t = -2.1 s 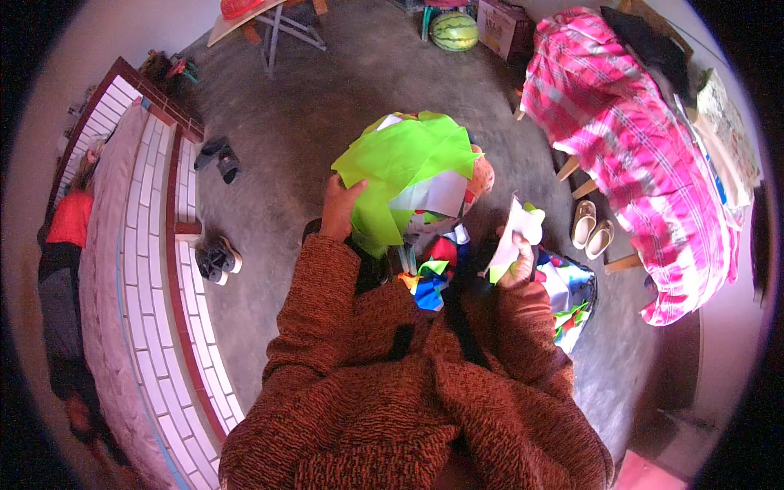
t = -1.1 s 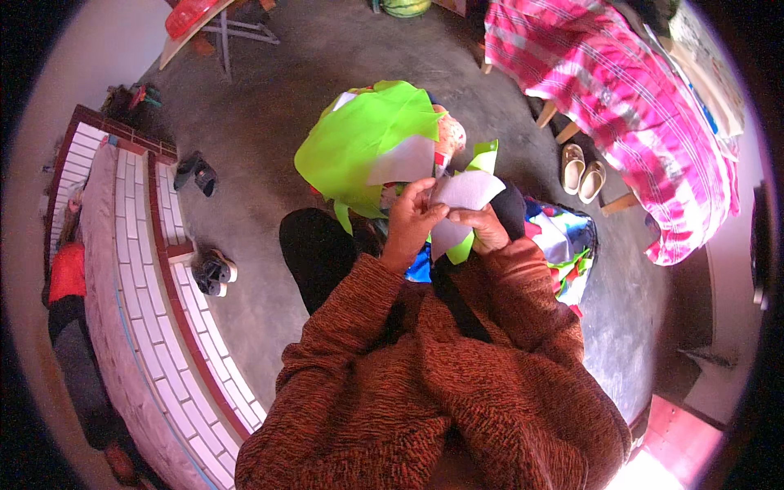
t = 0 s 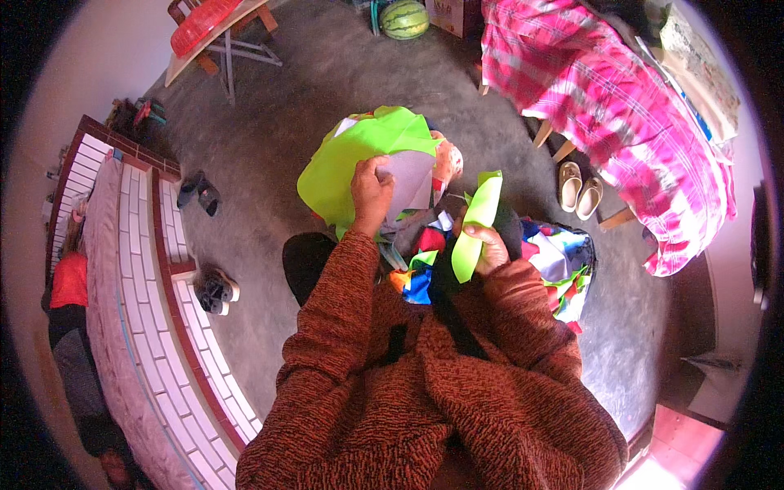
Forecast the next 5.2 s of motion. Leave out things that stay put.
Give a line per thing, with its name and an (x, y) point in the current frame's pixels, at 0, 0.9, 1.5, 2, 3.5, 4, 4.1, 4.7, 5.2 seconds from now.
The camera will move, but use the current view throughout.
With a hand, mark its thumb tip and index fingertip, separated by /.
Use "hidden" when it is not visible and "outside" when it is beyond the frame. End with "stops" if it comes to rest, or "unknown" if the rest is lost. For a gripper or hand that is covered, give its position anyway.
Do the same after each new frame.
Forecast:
neon green fabric piece: (478, 220) (468, 223) (459, 228) (429, 222) (342, 130) (341, 132) (351, 116) (367, 137) (370, 135)
left hand: (391, 180)/(386, 163) (461, 234)/(447, 219) (440, 221)/(442, 220) (400, 205)/(409, 191) (324, 138)/(324, 136) (334, 134)/(332, 120) (341, 119)/(344, 100) (352, 152)/(343, 135) (356, 140)/(338, 121)
right hand: (468, 231)/(459, 213) (470, 219)/(452, 208) (484, 222)/(454, 204) (479, 233)/(454, 209) (469, 233)/(460, 221) stops

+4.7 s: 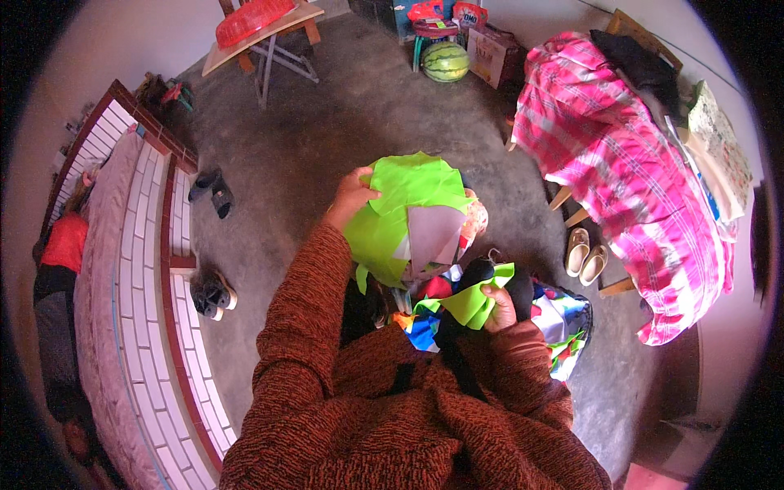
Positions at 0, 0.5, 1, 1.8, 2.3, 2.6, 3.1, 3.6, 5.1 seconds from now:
neon green fabric piece: (475, 300) (473, 301) (477, 294) (476, 289) (486, 295) (486, 293) (465, 286) (453, 199) (444, 214)
dark navy fabric piece: hidden hidden hidden hidden hidden hidden (502, 263) (466, 279) (474, 295)
left hand: (380, 192)/(373, 173) (387, 182)/(373, 159) (410, 207)/(398, 186) (466, 291)/(465, 282) (472, 318)/(467, 306) (473, 318)/(469, 308) (450, 282)/(451, 279) (435, 189)/(438, 186) (471, 302)/(476, 277)
right hand: (485, 290)/(478, 275) (486, 288)/(473, 280) (490, 285)/(479, 275) (487, 283)/(480, 269) (511, 278)/(492, 266) (484, 281)/(484, 266) (500, 269)/(496, 263) (489, 273)/(492, 267) (495, 290)/(478, 267)

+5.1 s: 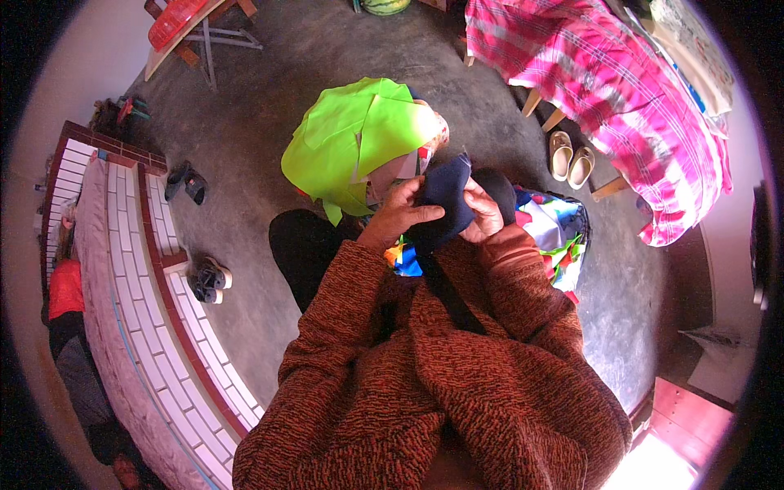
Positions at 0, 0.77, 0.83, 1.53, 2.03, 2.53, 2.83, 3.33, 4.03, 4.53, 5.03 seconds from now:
dark navy fabric piece: (443, 202) (417, 149) (415, 137) (351, 143) (363, 144) (358, 118) stops
bunch of red and green fabric scraps: hidden hidden hidden hidden hidden (522, 215) (522, 215) (522, 215) (522, 215) (530, 235) (513, 247)
left hand: (442, 210)/(444, 185) (385, 124)/(386, 112) (377, 93)/(379, 83) (298, 168)/(305, 164) (369, 132)/(357, 113) (367, 137)/(361, 113) stops
right hand: (466, 193)/(443, 173) (461, 108)/(456, 102) (460, 80)/(454, 75) (369, 194)/(359, 189) (522, 180)/(517, 174) (517, 294)/(519, 290) (524, 279)/(528, 271) (513, 235)/(518, 225) (520, 226)/(517, 221) (536, 263)/(535, 250) (503, 255)/(504, 252)

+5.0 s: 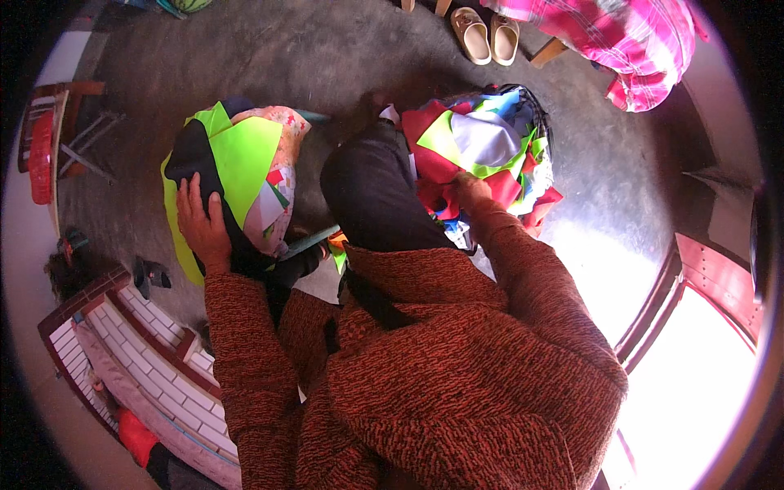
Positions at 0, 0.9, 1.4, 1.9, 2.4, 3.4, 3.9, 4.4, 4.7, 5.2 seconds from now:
small red fabric piece: hidden hidden hidden hidden hidden (239, 316) (257, 307) (255, 321) (242, 310) (236, 222)
blue fabric piece: hidden hidden hidden (543, 170) (520, 236) (292, 328) (303, 313) (293, 314) (287, 315) (280, 293)
bunch of red and green fabric scraps: (456, 186) (476, 159) (466, 146) (499, 177) (443, 232) (206, 334) (218, 329) (216, 341) (216, 340) (229, 307)
left hand: (213, 194)/(196, 174) (213, 193)/(196, 174) (214, 196)/(198, 177) (217, 192)/(198, 174) (224, 186)/(201, 170) (196, 312)/(204, 266) (223, 280)/(232, 252) (220, 298)/(227, 260) (212, 308)/(220, 267) (220, 296)/(227, 264)
right hand: (454, 185)/(454, 179) (503, 154)/(508, 141) (471, 156)/(492, 135) (533, 178)/(541, 162) (540, 163)/(490, 82) (219, 267)/(198, 241) (231, 290)/(223, 289) (283, 331)/(225, 320) (260, 311)/(220, 293) (260, 203)/(232, 212)

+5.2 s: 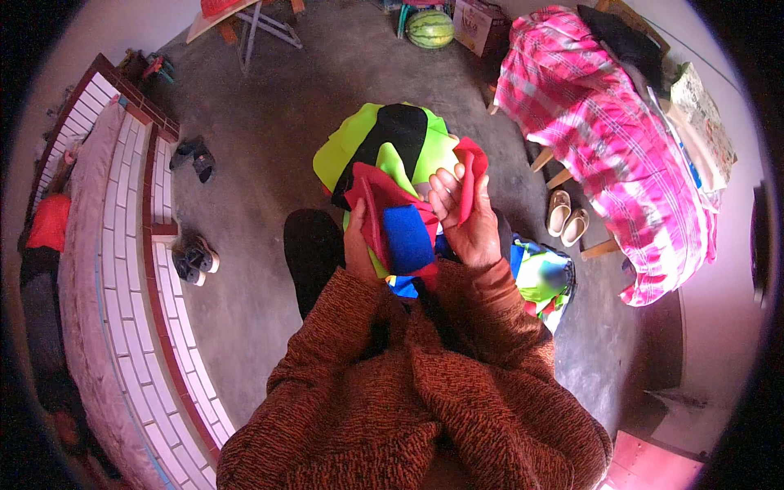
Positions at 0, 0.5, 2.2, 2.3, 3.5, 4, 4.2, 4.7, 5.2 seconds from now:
small red fabric piece: (470, 171) (467, 190) (430, 150) stops
blue fabric piece: (407, 238) (381, 249) (365, 246) (363, 247) (438, 239) (453, 226) (450, 227) (452, 245) (418, 208)
bunch of red and green fabric scraps: (383, 206) (363, 216) (343, 213) (342, 215) (413, 195) (455, 185) (456, 179) (452, 184) (470, 195)
left hand: (364, 199)/(394, 189) (337, 204)/(367, 193) (320, 207)/(353, 196) (320, 207)/(353, 196) (426, 210)/(425, 197) (447, 220)/(438, 188) (457, 220)/(450, 197) (454, 236)/(450, 221) (406, 193)/(410, 188)
right hand: (488, 178)/(457, 167) (455, 194)/(450, 177) (443, 174)/(457, 140) (445, 174)/(458, 139) (447, 208)/(424, 204) (469, 196)/(445, 191) (471, 203)/(447, 195) (460, 206)/(442, 204) (478, 201)/(460, 188)

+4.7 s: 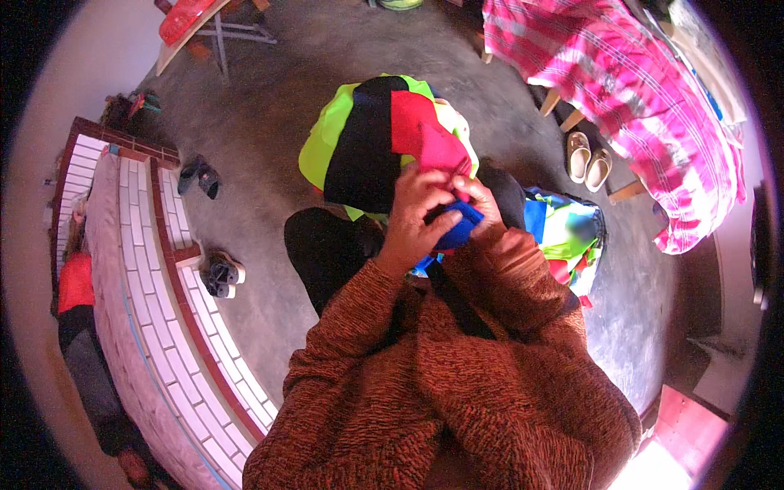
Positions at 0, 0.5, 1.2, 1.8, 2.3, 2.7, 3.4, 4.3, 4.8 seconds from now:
blue fabric piece: (456, 225) (405, 197) (349, 158) (347, 155) (351, 156) (384, 161) (391, 197) (347, 200) (334, 158)
bunch of red and green fabric scraps: (443, 157) (469, 163) (474, 163) (469, 168) (413, 208) (417, 210) (423, 236) (447, 220) (447, 218)
left hand: (456, 216)/(449, 200) (387, 183)/(392, 176) (347, 157)/(324, 144) (360, 170)/(325, 145) (359, 166)/(336, 145) (400, 185)/(382, 152) (382, 179)/(382, 161) (319, 181)/(323, 173) (321, 132)/(315, 129)
right hand: (459, 179)/(439, 180) (479, 168)/(458, 156) (487, 166)/(468, 157) (484, 173)/(459, 161) (424, 218)/(413, 181) (423, 219)/(413, 179) (433, 227)/(409, 202) (452, 202)/(426, 194) (464, 206)/(438, 201)

